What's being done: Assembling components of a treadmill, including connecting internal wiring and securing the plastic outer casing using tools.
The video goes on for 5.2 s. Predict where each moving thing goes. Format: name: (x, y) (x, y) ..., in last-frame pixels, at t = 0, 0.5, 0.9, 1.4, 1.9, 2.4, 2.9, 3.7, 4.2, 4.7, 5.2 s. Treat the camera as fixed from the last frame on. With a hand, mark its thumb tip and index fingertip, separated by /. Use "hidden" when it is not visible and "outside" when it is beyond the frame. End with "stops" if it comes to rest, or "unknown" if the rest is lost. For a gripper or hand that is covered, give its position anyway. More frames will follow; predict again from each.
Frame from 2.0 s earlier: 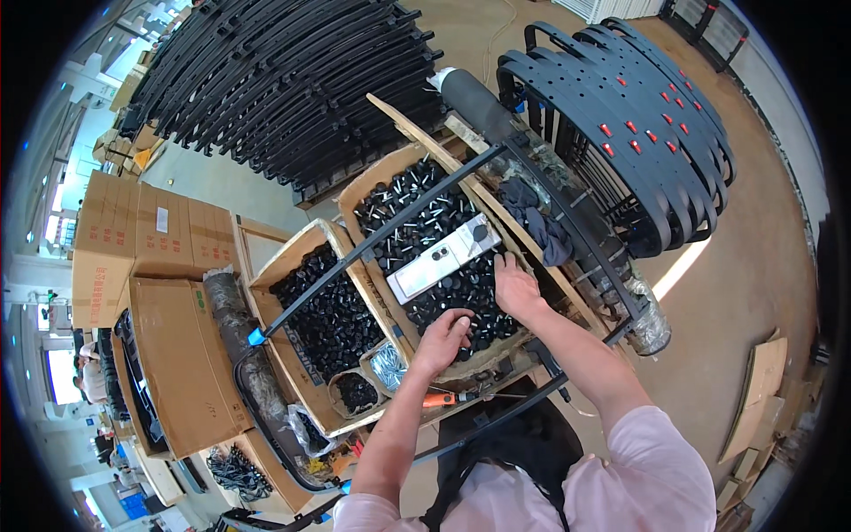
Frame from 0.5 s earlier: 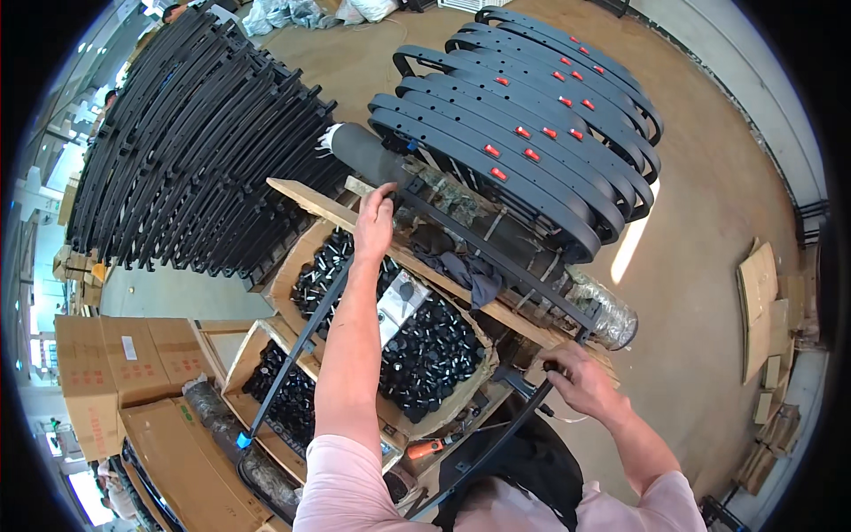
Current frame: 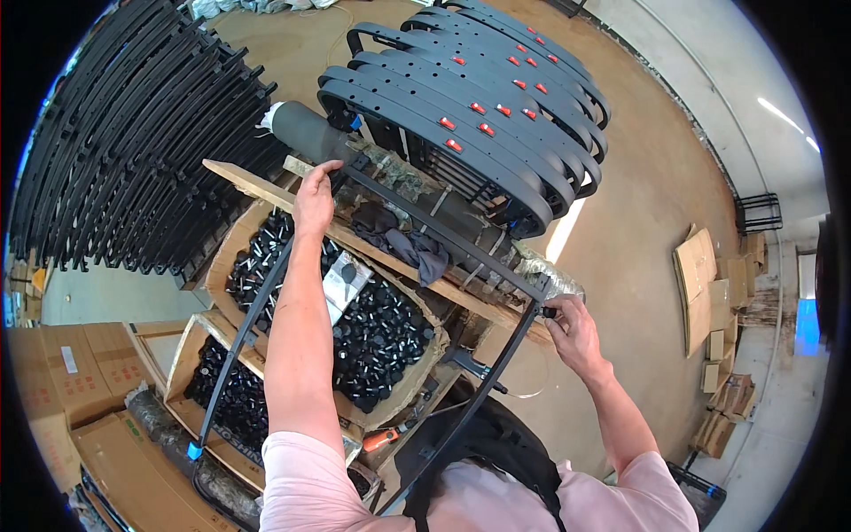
left hand: (329, 175)/(337, 163) (338, 173)/(337, 159) (346, 171)/(346, 160) (343, 173)/(340, 162) (339, 171)/(339, 160) (340, 171)/(338, 157) (339, 174)/(340, 162) (343, 171)/(328, 151) (288, 168)/(255, 162) (315, 170)/(289, 182) (334, 177)/(319, 179)
right hand: (550, 324)/(550, 307) (543, 317)/(547, 301) (542, 310)/(553, 300) (539, 312)/(556, 300) (537, 317)/(555, 298) (548, 330)/(564, 309) (559, 323)/(565, 321) (535, 308)/(557, 306) stops

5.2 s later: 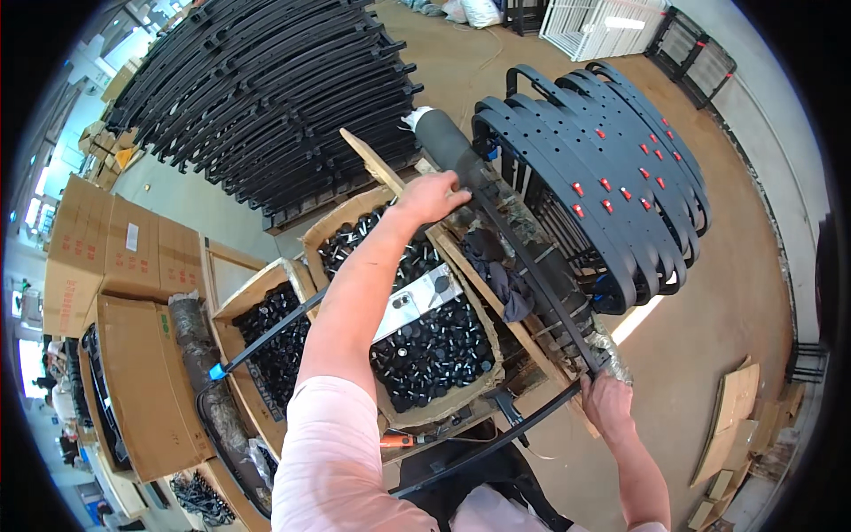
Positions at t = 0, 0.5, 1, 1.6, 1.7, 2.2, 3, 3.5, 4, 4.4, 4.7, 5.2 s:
black round screw-in foot: hidden hidden hidden hidden hidden hidden (346, 441) (351, 474) (390, 486) (418, 487) (424, 489) (417, 470)
black round screw-in foot: hidden hidden hidden hidden hidden (394, 292) (298, 290) (301, 292) hidden hidden hidden hidden
left hand: (452, 195)/(438, 190) (414, 276)/(410, 276) (412, 260)/(400, 256) (397, 252)/(392, 247) (395, 249)/(392, 246) (396, 260)/(386, 250) (351, 451)/(347, 432) (355, 481)/(351, 466) (398, 493)/(387, 479) (423, 495)/(415, 481) (428, 493)/(426, 479) (430, 480)/(429, 469)
right hand: (583, 379)/(600, 380) (527, 352)/(534, 344) (428, 271)/(430, 263) (412, 239)/(411, 232) (413, 239)/(411, 231) (394, 299)/(387, 284) (297, 301)/(303, 286) (289, 289)/(309, 278) (284, 287)/(298, 273) (281, 284)/(290, 276) (299, 291)/(296, 284) (294, 289)/(305, 277)

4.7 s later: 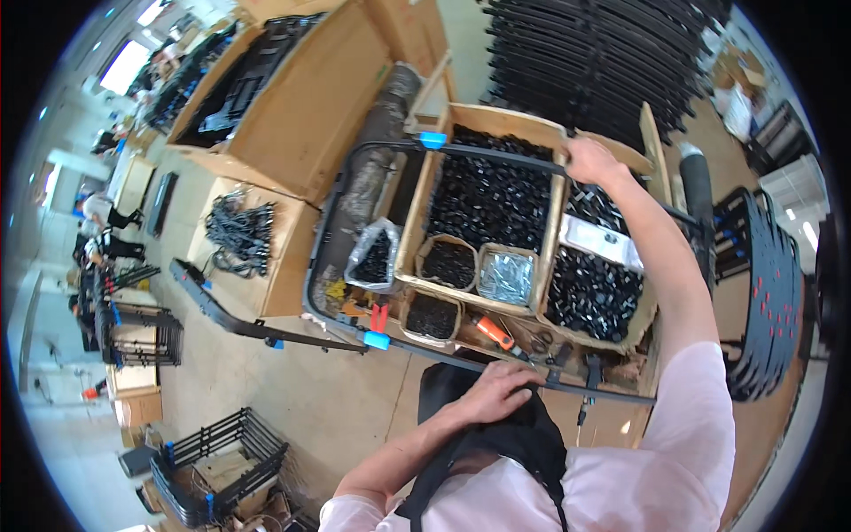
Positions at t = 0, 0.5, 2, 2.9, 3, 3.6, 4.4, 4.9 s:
black round screw-in foot: (529, 388) (533, 369) (548, 377) (551, 376) (551, 379) stops
left hand: (528, 396)/(542, 381) (534, 386)/(544, 376) (546, 392)/(553, 374) (550, 389)/(555, 379) (547, 389)/(553, 374) (541, 386)/(554, 379) (538, 389)/(549, 373) (545, 385)/(556, 378)
right hand: (574, 164)/(571, 157) (573, 158)/(584, 161) (595, 172)/(598, 162) (593, 158)/(596, 157) (592, 162)/(593, 159) (590, 164)/(592, 162) (592, 163)/(594, 162) (576, 172)/(579, 161)

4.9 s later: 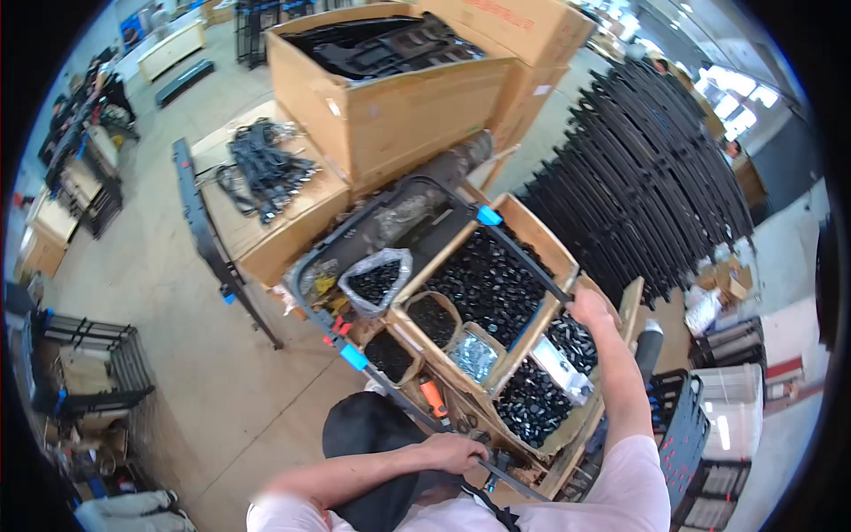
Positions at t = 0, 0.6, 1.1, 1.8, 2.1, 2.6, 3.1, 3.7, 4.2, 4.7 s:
black round screw-in foot: (479, 458) (473, 457) (463, 455) (477, 452) (476, 450) (474, 454) (474, 451) (473, 448) (458, 433) hidden
bundled black power cord: hidden (235, 188) (235, 188) (239, 166) (225, 119) (277, 96) (389, 346) (397, 349) (398, 355) (422, 405)
left hand: (478, 459)/(485, 457) (423, 402)/(432, 376) (275, 197)/(269, 193) (244, 165)/(240, 176) (231, 121)/(227, 119) (293, 111)/(302, 101) (385, 359)/(385, 353) (391, 367)/(382, 358) (388, 374)/(390, 370) (404, 408)/(397, 419)
right hand: (572, 304)/(577, 298) (526, 359)/(531, 349) (471, 446)/(487, 457) (479, 473)/(489, 465) (489, 478)/(492, 471) (478, 469)/(485, 462) (479, 465)/(483, 463) (469, 465)/(481, 461) (457, 436)/(475, 443) (512, 387)/(494, 379)

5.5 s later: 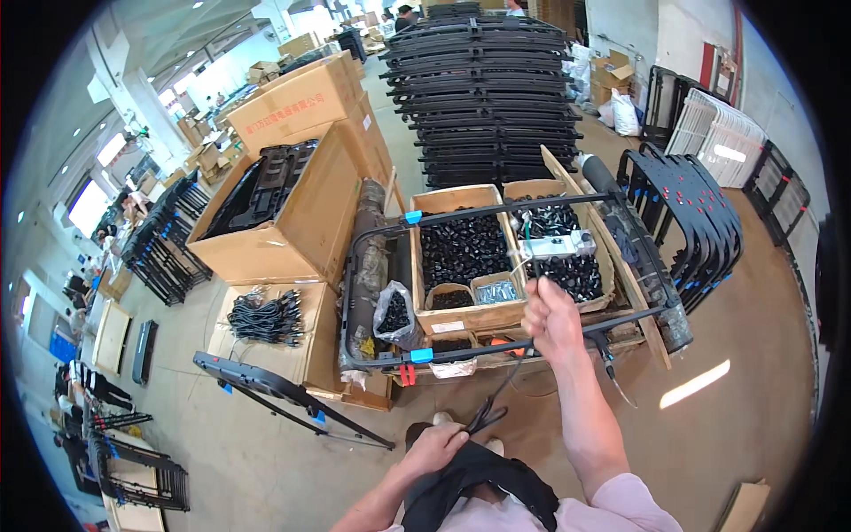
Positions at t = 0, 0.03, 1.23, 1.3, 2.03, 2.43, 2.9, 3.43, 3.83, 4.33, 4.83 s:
bundled black power cord: (484, 416) (484, 417) (503, 375) (502, 376) (490, 388) (478, 396) (431, 411) (414, 407) (409, 400) (405, 406) (400, 399)
left hand: (465, 428)/(464, 426) (466, 429)/(463, 423) (460, 355)/(471, 343) (456, 353)/(468, 338) (451, 356)/(466, 353) (450, 369)/(452, 369) (405, 387)/(410, 386) (389, 375)/(397, 376) (390, 372)/(400, 378) (390, 373)/(397, 380) (389, 374)/(393, 381)
right hand: (552, 278)/(539, 289) (547, 287)/(534, 300) (519, 368)/(506, 385) (515, 372)/(503, 388) (502, 394)/(495, 409) (490, 401)/(484, 416) (442, 412)/(443, 425) (420, 399)/(419, 411) (415, 400)/(414, 413) (410, 401)/(409, 413) (407, 400)/(405, 412)

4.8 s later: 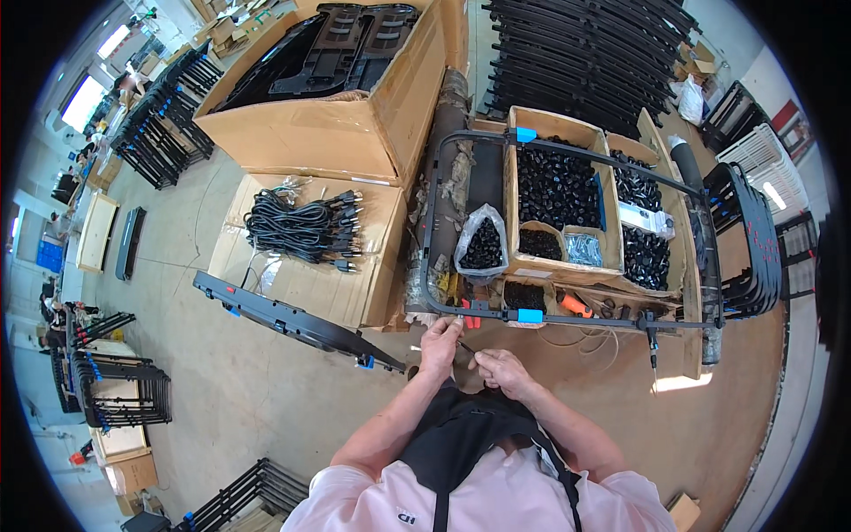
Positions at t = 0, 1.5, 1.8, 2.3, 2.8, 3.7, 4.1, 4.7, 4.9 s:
bundled black power cord: (469, 352) (459, 353) (455, 337) (467, 297) (458, 292) (453, 285) (458, 282) stops
left hand: (458, 319)/(461, 328) (450, 369)/(455, 377) (444, 356)/(452, 358) (454, 331)/(460, 332) (458, 329)/(463, 332) (462, 325)/(466, 331) stops
right hand: (478, 355)/(473, 368) (466, 302)/(480, 307) (490, 258)/(485, 268) (476, 239)/(474, 247) (465, 256)/(467, 269) (445, 247)/(452, 258) (483, 255)/(487, 253) stops

